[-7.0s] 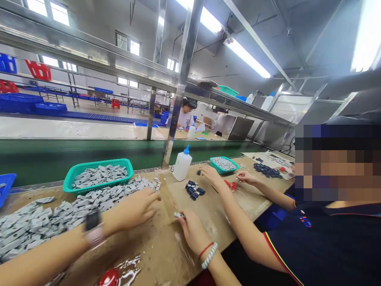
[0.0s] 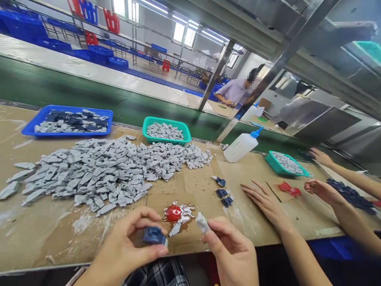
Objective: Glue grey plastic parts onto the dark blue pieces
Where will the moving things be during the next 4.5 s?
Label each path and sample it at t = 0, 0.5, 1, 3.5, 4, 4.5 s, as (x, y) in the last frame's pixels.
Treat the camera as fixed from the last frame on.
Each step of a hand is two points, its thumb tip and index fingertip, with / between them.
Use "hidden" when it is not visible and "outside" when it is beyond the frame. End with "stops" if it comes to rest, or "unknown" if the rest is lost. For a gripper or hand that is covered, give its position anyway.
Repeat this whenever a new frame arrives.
dark blue plastic piece: (154, 236) (169, 243) (171, 252) hidden hidden hidden
small grey plastic part: (202, 222) (178, 246) (178, 252) hidden hidden hidden
left hand: (166, 250)/(156, 226) (176, 248)/(179, 244) (172, 258)/(179, 254) unknown
right hand: (203, 234)/(205, 226) (233, 222)/(233, 208) (257, 196)/(245, 186) (166, 234)/(165, 229) (186, 164)/(186, 162) (238, 211)/(226, 199)

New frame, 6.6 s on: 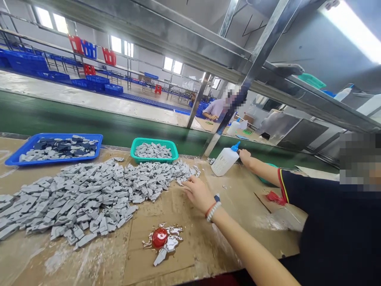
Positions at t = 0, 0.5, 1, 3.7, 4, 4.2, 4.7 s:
small grey plastic part: hidden hidden hidden hidden hidden (241, 218) (198, 243)
right hand: (184, 191)/(180, 188) (179, 183)/(177, 183) (207, 229)/(198, 225) (175, 181)/(175, 179) (209, 186)/(202, 183) (237, 224)/(222, 214) (193, 247)/(194, 242)

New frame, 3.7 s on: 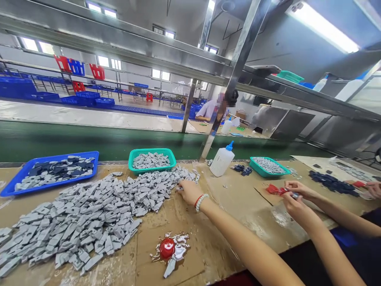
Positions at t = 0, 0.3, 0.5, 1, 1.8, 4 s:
small grey plastic part: hidden hidden (243, 217) (206, 249) (199, 240) hidden
dark blue plastic piece: hidden (214, 211) (217, 212) (214, 207) (167, 239) hidden
right hand: (176, 189)/(177, 186) (209, 189)/(202, 188) (239, 225)/(225, 216) (201, 254)/(202, 248) (202, 245)/(195, 240) (192, 175)/(194, 174)

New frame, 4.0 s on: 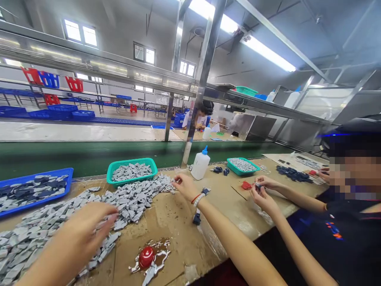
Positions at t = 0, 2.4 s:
left hand: (161, 257)/(166, 234) outside/(153, 280)
right hand: (171, 183)/(173, 182) outside

